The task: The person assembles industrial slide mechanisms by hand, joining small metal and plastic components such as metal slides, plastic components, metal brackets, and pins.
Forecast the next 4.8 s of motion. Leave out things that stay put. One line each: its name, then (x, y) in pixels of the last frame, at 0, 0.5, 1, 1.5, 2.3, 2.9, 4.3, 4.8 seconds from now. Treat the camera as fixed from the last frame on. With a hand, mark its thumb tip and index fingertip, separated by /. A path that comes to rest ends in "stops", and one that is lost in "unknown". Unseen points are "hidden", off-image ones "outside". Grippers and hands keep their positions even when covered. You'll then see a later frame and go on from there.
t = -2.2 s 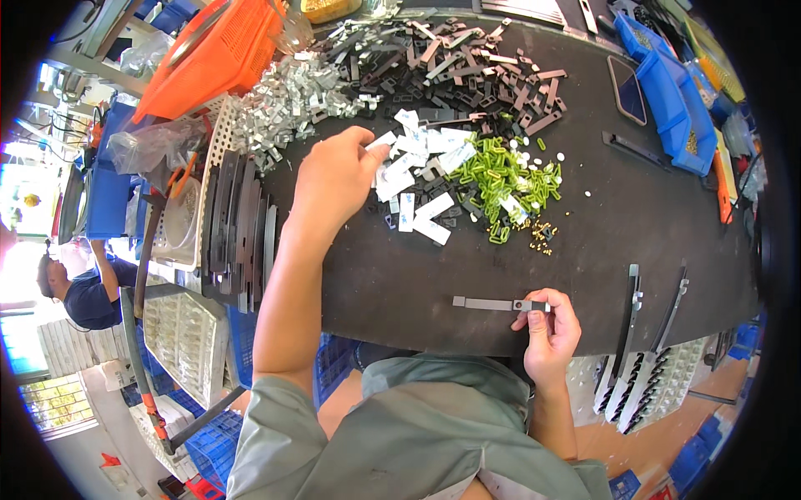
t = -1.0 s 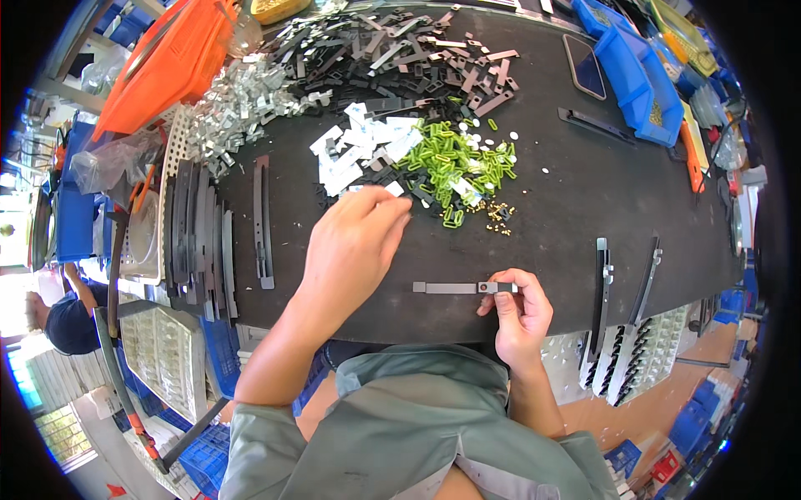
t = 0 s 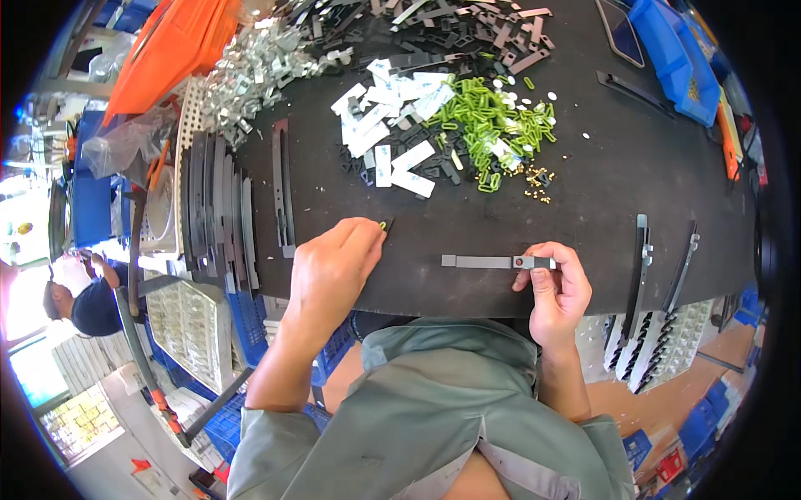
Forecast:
flat metal slide strip: (496, 261) (503, 252) (496, 251) (504, 259) (594, 225) stops
long grey slotted slide housing: (283, 187) (283, 187) (283, 187) (283, 187) (460, 263) (445, 265) (462, 266) (467, 264)
small black plastic clip: (389, 227) (388, 235) (448, 255) (452, 257) (559, 199) (545, 194) (548, 204) (549, 201)
left hand: (379, 240)/(375, 229) (401, 237)/(395, 211) (448, 266)/(454, 229) (291, 204)/(311, 172) (444, 277)/(447, 256) (542, 93)/(538, 89) (427, 282)/(444, 267) (440, 283)/(458, 267)
right hand: (533, 264)/(533, 251) (544, 258)/(542, 242) (538, 256)/(536, 241) (547, 260)/(545, 246) (628, 251)/(627, 234) (617, 246)/(615, 234) (622, 252)/(621, 237) (623, 250)/(624, 235)

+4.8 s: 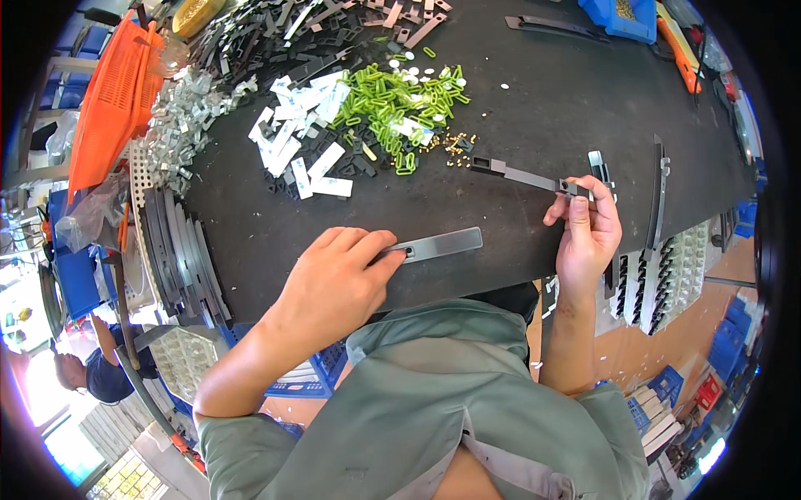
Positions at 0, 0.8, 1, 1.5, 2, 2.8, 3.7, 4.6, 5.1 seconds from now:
flat metal slide strip: (533, 180) (492, 244) hidden hidden hidden hidden hidden hidden hidden
long grey slotted slide housing: (405, 251) (389, 259) (418, 262) (473, 297) (412, 251) (412, 249) (412, 249) (460, 232) (440, 241)
black label with white adhesive backing: (332, 186) (332, 186) (332, 186) (332, 186) (332, 186) (419, 234) (445, 292) (445, 256) (445, 238)
left hand: (385, 277)/(398, 257) (373, 273)/(370, 266) (398, 283)/(400, 254) (471, 306)/(461, 293) (368, 231)/(355, 217) (394, 252)/(391, 223) (433, 306)/(444, 274) (433, 259)/(439, 238) (450, 252)/(457, 233)
right hand: (578, 194)/(575, 177) (506, 245)/(503, 228) (492, 255)/(491, 241) (553, 303)/(557, 269) (496, 240)/(487, 214) (444, 248)/(444, 236) (453, 295)/(447, 291) (374, 314)/(351, 282) (372, 314)/(356, 286)

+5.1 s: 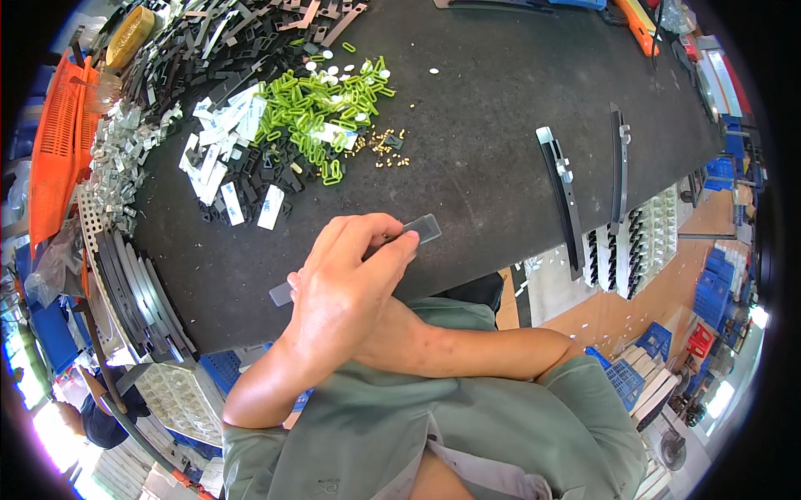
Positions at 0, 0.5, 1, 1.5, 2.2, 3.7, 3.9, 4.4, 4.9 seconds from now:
long grey slotted slide housing: (382, 246) (377, 246) (375, 241) (533, 194) (605, 143) stops
assembled black slide mechanism: (562, 199) (562, 199) (562, 199) (558, 177) (618, 140) stops
black label with white adhesive backing: (386, 244) (408, 232) (420, 208) hidden hidden hidden hidden hidden hidden
small silver metal bracket: hidden hidden hidden hidden hidden (344, 256) (393, 234) (397, 239) (389, 237)
left hand: (394, 256)/(398, 237) (400, 261)/(407, 234) (342, 292)/(332, 255) (374, 278)/(375, 264) (381, 272)/(381, 267) (330, 263)/(317, 245) (298, 230)/(290, 211) (321, 239)/(319, 219) (348, 261)/(348, 246)
right hand: (331, 325)/(310, 298) (315, 320)/(290, 287) (399, 293)/(393, 266) (535, 218)/(556, 203) (608, 156)/(629, 158) (357, 270)/(338, 224) (387, 247)/(378, 214) (416, 238)/(397, 224) (409, 236)/(387, 220)

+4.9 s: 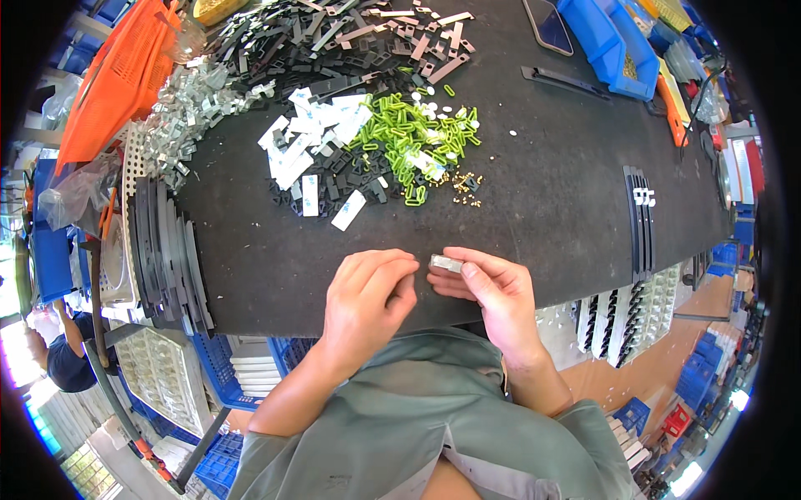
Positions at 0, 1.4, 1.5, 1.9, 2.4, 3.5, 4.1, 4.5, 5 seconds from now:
small silver metal bracket: (447, 264) (446, 265) (445, 264) (456, 297) (466, 299) (442, 298) (441, 313) (497, 249) (497, 251)
left hand: (404, 277)/(414, 263) (358, 258)/(352, 248) (356, 260)/(350, 251) (374, 251)/(366, 246) (448, 303)/(451, 296) (417, 294)/(419, 286) (421, 308)/(425, 301) (443, 210)/(436, 200) (446, 218)/(441, 214)
right hand: (466, 266)/(447, 249) (460, 270)/(449, 253) (460, 270)/(448, 254) (463, 312)/(460, 288) (465, 307)/(456, 287) (448, 308)/(437, 287) (443, 327)/(435, 305) (502, 263)/(500, 247) (497, 269)/(501, 250)

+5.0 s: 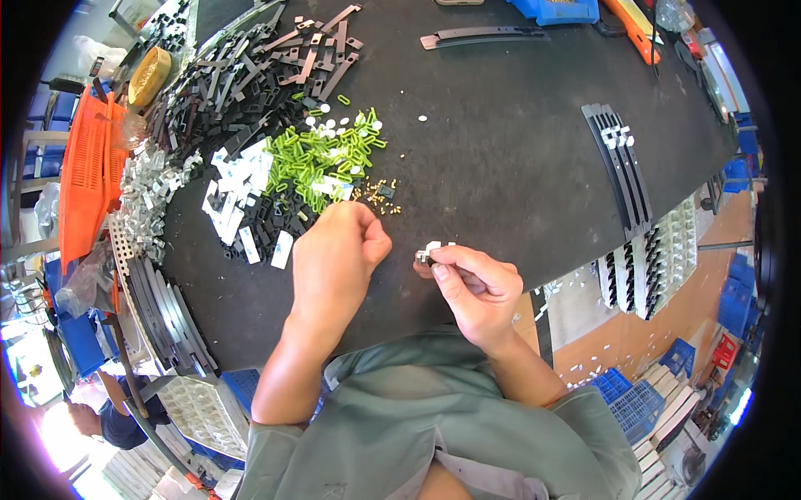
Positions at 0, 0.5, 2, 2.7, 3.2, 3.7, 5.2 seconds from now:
small silver metal bracket: (431, 254) (421, 266) (409, 270) (406, 274) (400, 275) (390, 279) (392, 288)
flat metal slide strip: hidden hidden hidden (185, 121) (319, 314) (324, 311) (350, 305)
left hand: (376, 230)/(369, 228) (408, 276)/(405, 274) (225, 197)/(219, 186) (172, 129)/(171, 121) (300, 334)/(295, 322) (345, 325)/(333, 300) (353, 309)/(345, 288)
right hand: (436, 272)/(433, 252) (423, 283)/(419, 258) (406, 274)/(401, 262) (405, 277)/(397, 263) (401, 282)/(395, 265) (390, 283)/(383, 266) (396, 290)/(380, 282)

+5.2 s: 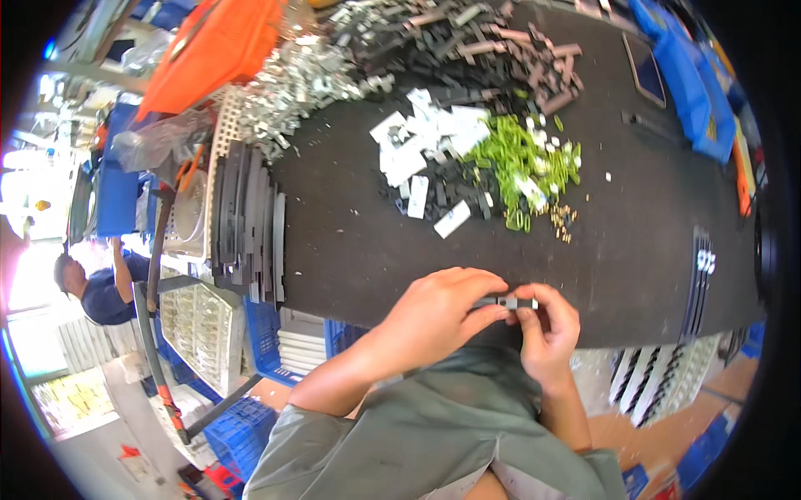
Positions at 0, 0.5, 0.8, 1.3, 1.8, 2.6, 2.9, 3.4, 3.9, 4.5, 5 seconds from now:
small silver metal bracket: (523, 302) (525, 299) (530, 297) (536, 296) (558, 296) (587, 292) (583, 315) (587, 298) (582, 294) (580, 291) (586, 295)
flat metal slide strip: (486, 301) (480, 299) (483, 296) (489, 293) (516, 290) (550, 277) (547, 301) (551, 281) (543, 278) (539, 276) (547, 279)
left hand: (497, 307)/(500, 285) (368, 101)/(367, 91) (364, 108)/(371, 97) (377, 117)/(370, 109) (411, 272)/(420, 264) (473, 176)/(473, 169) (476, 178)/(476, 167) (474, 175)/(475, 165) (482, 177)/(482, 167) (463, 163)/(468, 145) (449, 162)/(451, 143)
right hand: (522, 306)/(519, 293) (519, 298)/(521, 290) (523, 299)/(523, 291) (529, 298)/(530, 286) (555, 299)/(555, 289) (584, 293)/(586, 283) (579, 317)/(583, 305) (583, 299)/(586, 289) (577, 293)/(579, 282) (575, 292)/(578, 281) (581, 296)/(583, 285)

